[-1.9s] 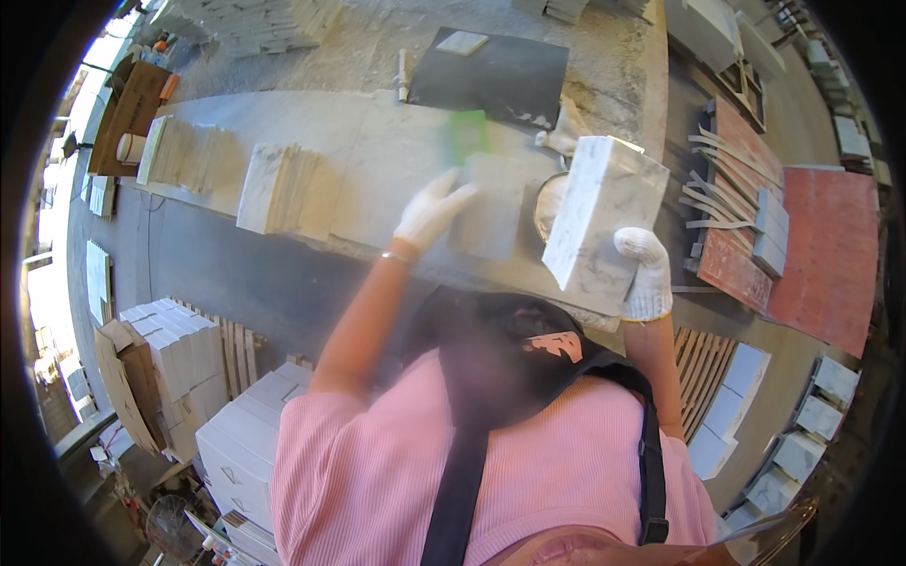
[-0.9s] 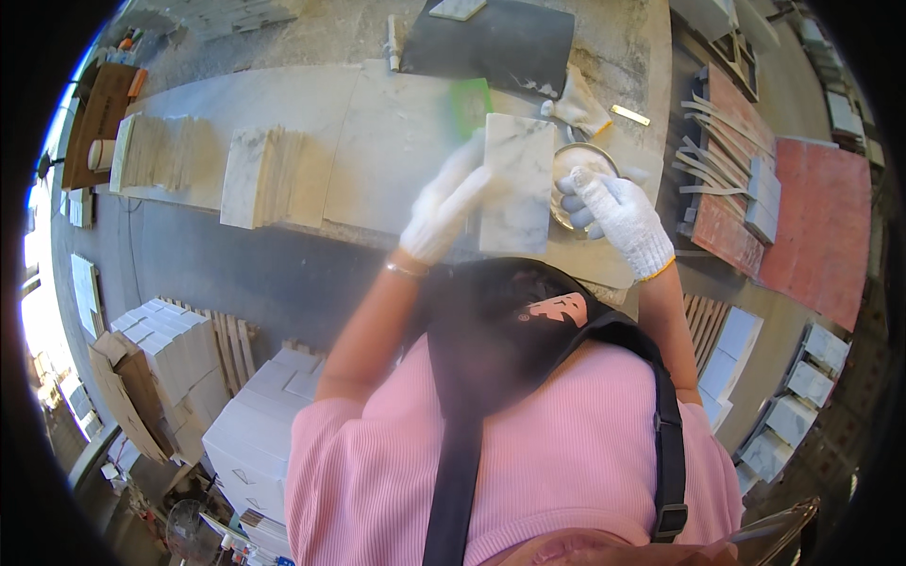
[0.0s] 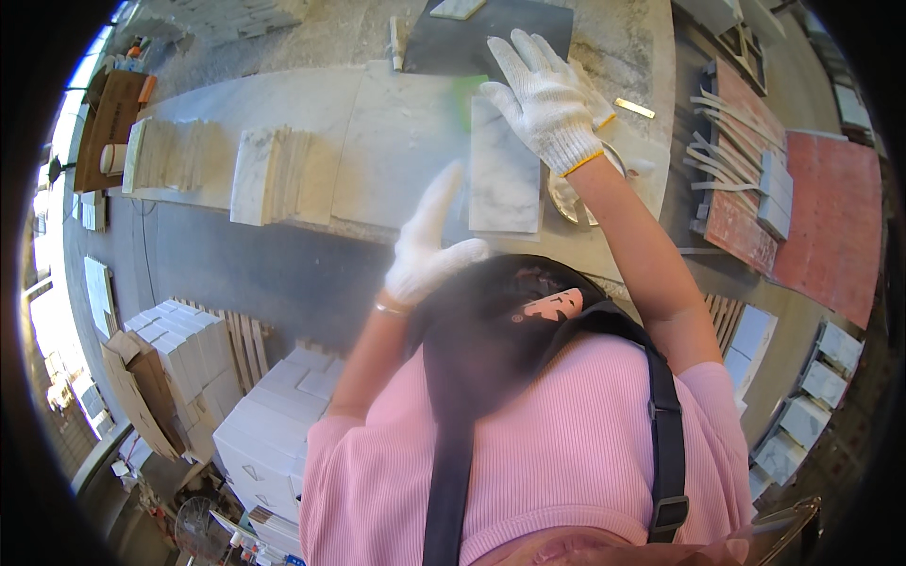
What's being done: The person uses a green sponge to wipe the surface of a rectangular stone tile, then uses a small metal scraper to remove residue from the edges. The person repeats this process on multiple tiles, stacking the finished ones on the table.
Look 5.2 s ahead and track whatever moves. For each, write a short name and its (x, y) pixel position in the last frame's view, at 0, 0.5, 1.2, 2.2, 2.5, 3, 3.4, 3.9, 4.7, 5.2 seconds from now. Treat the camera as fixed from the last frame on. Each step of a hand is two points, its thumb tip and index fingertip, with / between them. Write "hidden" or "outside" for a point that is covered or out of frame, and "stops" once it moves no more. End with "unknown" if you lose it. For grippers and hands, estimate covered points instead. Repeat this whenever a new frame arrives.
grey-veined marble tile: (505, 166) (505, 166) (530, 168) (524, 169) (526, 169) (525, 171) (532, 166) (525, 173) (367, 166) (381, 183)
left hand: (487, 248)/(451, 169) (489, 242)/(450, 164) (488, 232)/(480, 181) (508, 229)/(485, 180) (510, 229)/(486, 180) (473, 212)/(479, 181) (436, 173)/(438, 144) (498, 178)/(498, 132) (353, 158)/(353, 138) (368, 159)/(347, 135)
right hand: (481, 96)/(491, 44) (544, 218)/(566, 140) (556, 194)/(561, 151) (505, 78)/(525, 40) (529, 79)/(543, 48) (556, 179)/(551, 173) (561, 181)/(558, 172) (562, 199)/(559, 169) (616, 160)/(609, 142) (578, 190)/(568, 175)

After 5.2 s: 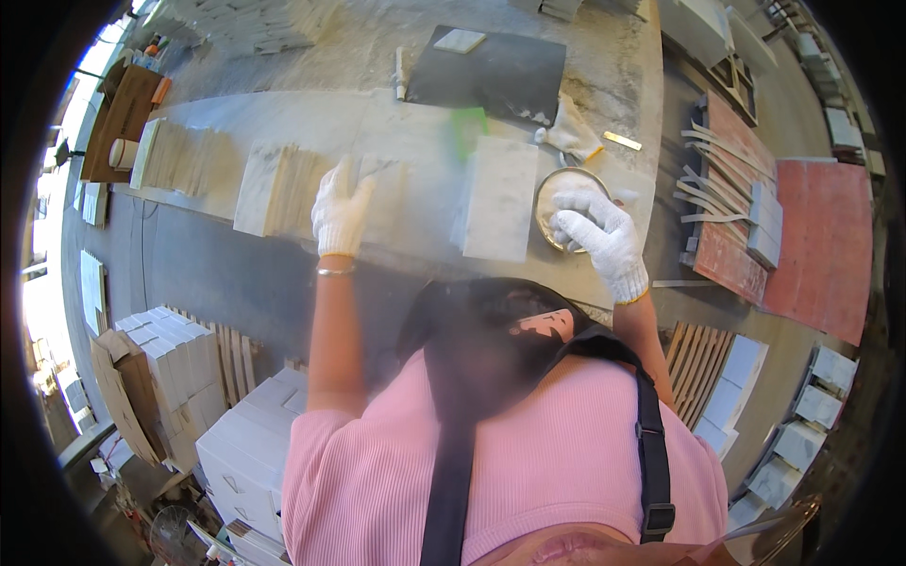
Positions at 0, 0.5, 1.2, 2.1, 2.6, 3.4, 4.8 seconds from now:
white marble tile: (501, 198) (501, 198) (501, 198) (506, 204) (545, 205) (548, 210) (549, 200)
left hand: (368, 182)/(350, 158) (517, 185)/(516, 135) (440, 211)/(428, 171) (463, 255)/(481, 222) (430, 213)/(439, 185) (489, 216)/(508, 198) (472, 92)/(556, 115)
right hand: (563, 217)/(554, 203) (556, 226)/(542, 216) (512, 178)/(511, 138) (530, 240)/(527, 226) (587, 211)/(566, 194) (646, 188)/(571, 184) (568, 253)/(556, 201)

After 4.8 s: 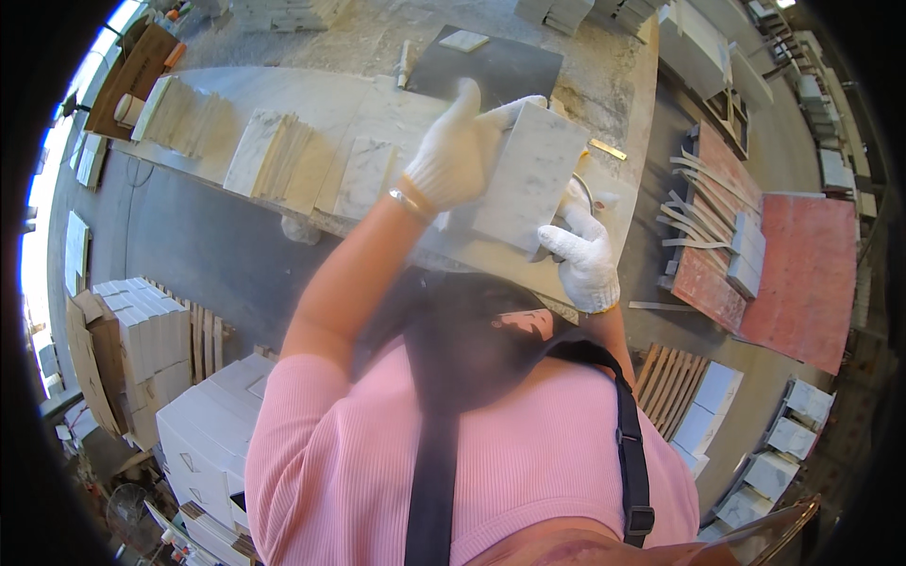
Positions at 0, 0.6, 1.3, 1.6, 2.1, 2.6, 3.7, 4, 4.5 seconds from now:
white marble tile: (529, 178) (570, 224) (575, 241) (573, 245) (516, 229) (484, 197) stops
left hand: (469, 73)/(544, 107) (557, 203)/(566, 176) (563, 221)/(572, 192) (556, 218)/(565, 194) (519, 193)/(522, 177) (497, 182)/(496, 155) (735, 137)/(740, 129) (574, 16)/(581, 2) (446, 129)/(479, 122)
right hand: (545, 234)/(537, 187) (571, 271)/(561, 235) (576, 291)/(565, 253) (578, 291)/(563, 267) (620, 262)/(609, 253) (606, 253)/(607, 247) (629, 263)/(625, 256) (630, 275)/(628, 266) (608, 252)/(609, 241)

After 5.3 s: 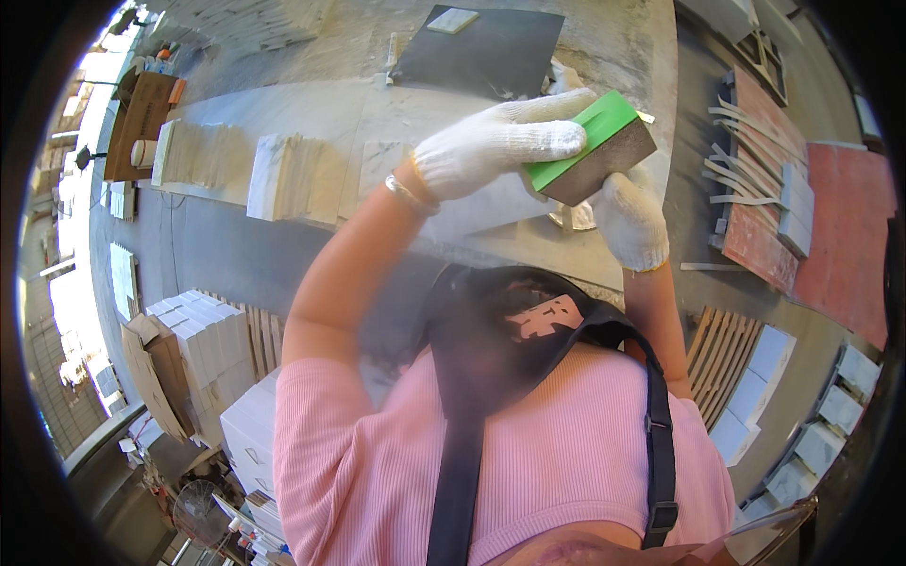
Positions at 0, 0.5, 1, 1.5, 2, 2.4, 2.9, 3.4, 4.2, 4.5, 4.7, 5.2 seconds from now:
white marble tile: (484, 204) (484, 204) (500, 191) (498, 192) (501, 196) (501, 196) (500, 197) (496, 199) stops
green sanding sponge: (590, 149) (644, 156) (570, 189) (560, 170) (560, 151) (561, 170) (568, 193) (557, 204) (551, 197) (538, 126) (575, 123) (569, 92)
left hand: (587, 139)/(583, 91) (513, 170)/(495, 107) (521, 227)/(514, 164) (518, 234)/(527, 175) (519, 233)/(527, 175) (521, 234)/(527, 173) (520, 231)/(526, 169) (522, 233)/(528, 171) (522, 233)/(526, 173) (520, 229)/(524, 170) (538, 232)/(544, 177) (497, 281)/(506, 252)
right hand: (609, 171)/(587, 118) (632, 161)/(639, 120) (584, 194)/(578, 149) (552, 174)/(567, 127) (566, 151)/(561, 120) (556, 175)/(562, 136) (560, 191)/(573, 145) (545, 209)/(566, 150) (545, 207)/(567, 147) (536, 137)/(552, 92) (568, 119)/(579, 75) (569, 87)/(591, 68)

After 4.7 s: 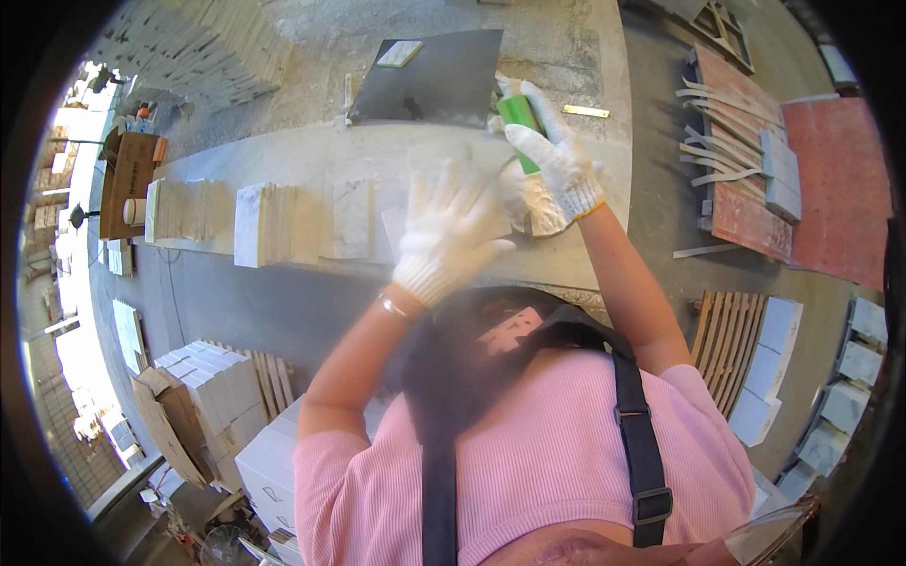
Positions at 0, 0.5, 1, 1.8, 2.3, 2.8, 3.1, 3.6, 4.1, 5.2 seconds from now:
white marble tile: (446, 219) (446, 220) (449, 220) (444, 221) (454, 210) (416, 236) (338, 248) (348, 223) (355, 219) (355, 219)
green sanding sponge: (521, 133) (516, 104) (518, 117) stops
left hand: (500, 245)/(496, 192) (463, 298)/(467, 270) (377, 261)/(371, 240) (380, 236)/(402, 214) (377, 229)/(397, 197) (386, 232)/(393, 218) (322, 216)/(329, 206) (340, 198)/(333, 191) (385, 247)/(335, 223) (364, 282)/(349, 275)
right hand: (508, 131)/(516, 85) (512, 99)/(535, 75) (503, 196)/(511, 148) (509, 200)/(499, 203) (520, 216)/(512, 189) (500, 235)/(493, 228) (545, 205)/(534, 203) (555, 213)/(546, 208) (538, 210)/(529, 205) (569, 227)/(558, 219)

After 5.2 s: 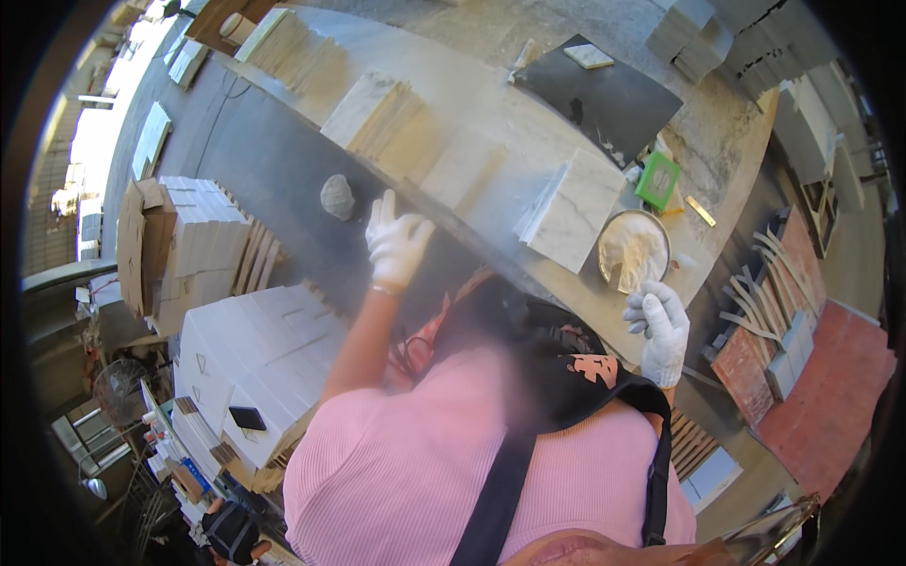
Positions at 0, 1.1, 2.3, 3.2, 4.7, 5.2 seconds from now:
white marble tile: (576, 211) (576, 211) (576, 211) (576, 211) (586, 221) (589, 225)
left hand: (430, 227)/(419, 211) (471, 183)/(467, 151) (546, 253)/(573, 215) (493, 241)/(522, 226) (533, 241)/(556, 222) (581, 209)/(590, 189)
right hand: (650, 298)/(643, 285) (646, 295)/(639, 282) (619, 267)/(617, 254) (609, 266)/(609, 251) (594, 261)/(594, 256) (591, 282)/(596, 264)

